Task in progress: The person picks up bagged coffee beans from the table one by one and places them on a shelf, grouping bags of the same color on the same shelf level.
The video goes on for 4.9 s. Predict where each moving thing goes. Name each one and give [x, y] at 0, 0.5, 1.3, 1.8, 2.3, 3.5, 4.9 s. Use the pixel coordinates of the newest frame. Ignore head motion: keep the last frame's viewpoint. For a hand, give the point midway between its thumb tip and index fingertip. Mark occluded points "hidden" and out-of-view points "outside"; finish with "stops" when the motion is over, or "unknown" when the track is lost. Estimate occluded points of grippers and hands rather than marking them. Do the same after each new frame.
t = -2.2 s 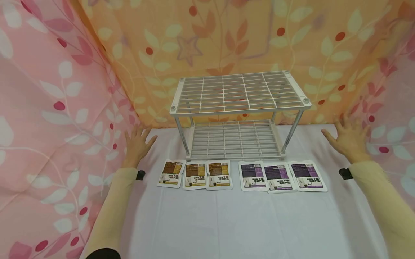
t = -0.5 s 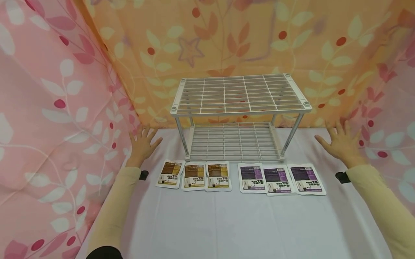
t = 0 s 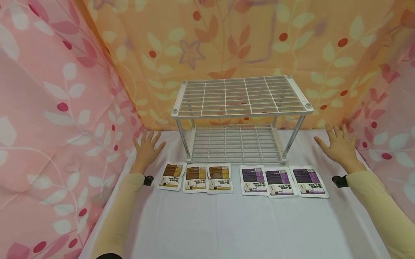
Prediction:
left hand: [161, 138] [162, 143] [170, 151] [177, 155] [180, 158] [193, 168] [208, 177]
right hand: [322, 130] [320, 135] [313, 145] [308, 151] [300, 156] [273, 163] [242, 172]

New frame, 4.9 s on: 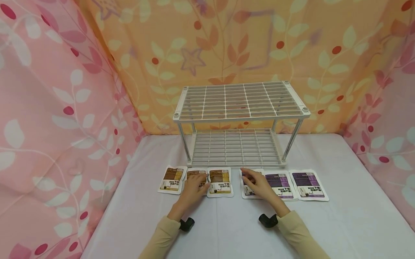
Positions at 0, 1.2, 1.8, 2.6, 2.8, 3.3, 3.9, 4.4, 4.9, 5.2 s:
brown and yellow coffee bag: [220, 182] [222, 181] [226, 175] [237, 163] [239, 162] [245, 157] [253, 151] [260, 148] [268, 143] [271, 138]
left hand: [208, 180] [215, 183] [220, 180] [231, 170] [232, 168] [237, 164] [243, 162] [249, 159] [255, 155] [260, 153]
right hand: [242, 175] [230, 182] [234, 178] [245, 169] [247, 167] [251, 164] [258, 162] [265, 159] [271, 157] [275, 154]

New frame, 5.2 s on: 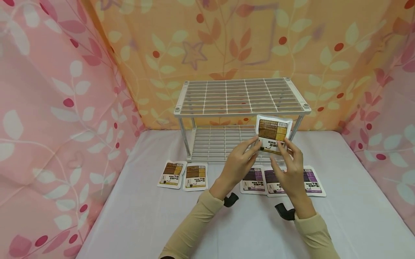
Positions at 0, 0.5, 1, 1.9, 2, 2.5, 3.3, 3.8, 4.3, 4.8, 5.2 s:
brown and yellow coffee bag: [272, 135] [278, 127] [282, 117] [283, 102] [283, 102] [285, 100] stops
left hand: [260, 149] [266, 142] [271, 133] [278, 118] [279, 117] [282, 113] [281, 110] [275, 115] [268, 121] [264, 128] [260, 133]
right hand: [275, 150] [282, 142] [287, 132] [291, 113] [291, 111] [294, 106] [293, 105] [288, 111] [284, 116] [279, 123] [274, 128]

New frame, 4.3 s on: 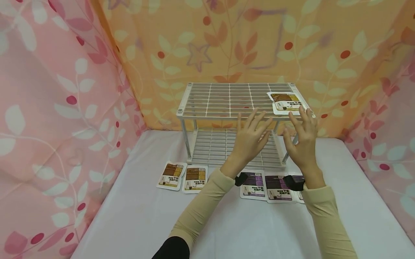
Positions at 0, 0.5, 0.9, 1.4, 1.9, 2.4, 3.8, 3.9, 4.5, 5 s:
left hand: [272, 126] [267, 133] [263, 138] [254, 144] [243, 151] [236, 155] [216, 167] [215, 168] [209, 173] [204, 176]
right hand: [288, 122] [283, 129] [277, 133] [267, 141] [258, 147] [251, 154] [229, 168] [227, 169] [221, 174] [216, 179]

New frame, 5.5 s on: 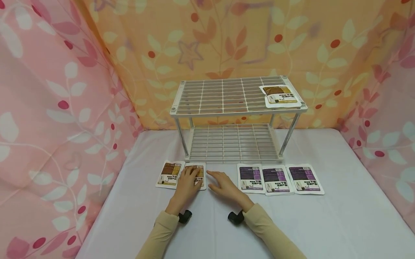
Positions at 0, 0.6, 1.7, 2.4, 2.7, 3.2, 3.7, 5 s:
brown and yellow coffee bag: [194, 176] [195, 176] [200, 175] [208, 168] [211, 165] [214, 158] [219, 153] [230, 137]
left hand: [200, 175] [200, 176] [199, 176] [206, 173] [207, 170] unknown
right hand: [207, 179] [203, 181] [207, 180] [215, 177] [217, 174] [221, 169] [226, 164] [237, 152]

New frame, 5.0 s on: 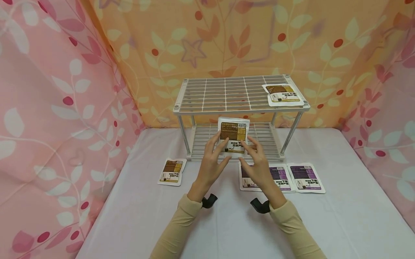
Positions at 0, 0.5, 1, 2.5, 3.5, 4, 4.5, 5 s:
brown and yellow coffee bag: [233, 135] [234, 129] [237, 121] [237, 104] [237, 99] stops
left hand: [229, 148] [230, 143] [233, 137] [233, 116] [236, 109] [237, 107] [236, 110] [232, 117]
right hand: [240, 150] [242, 145] [245, 139] [245, 118] [244, 108] [242, 106] [243, 108] [243, 112]

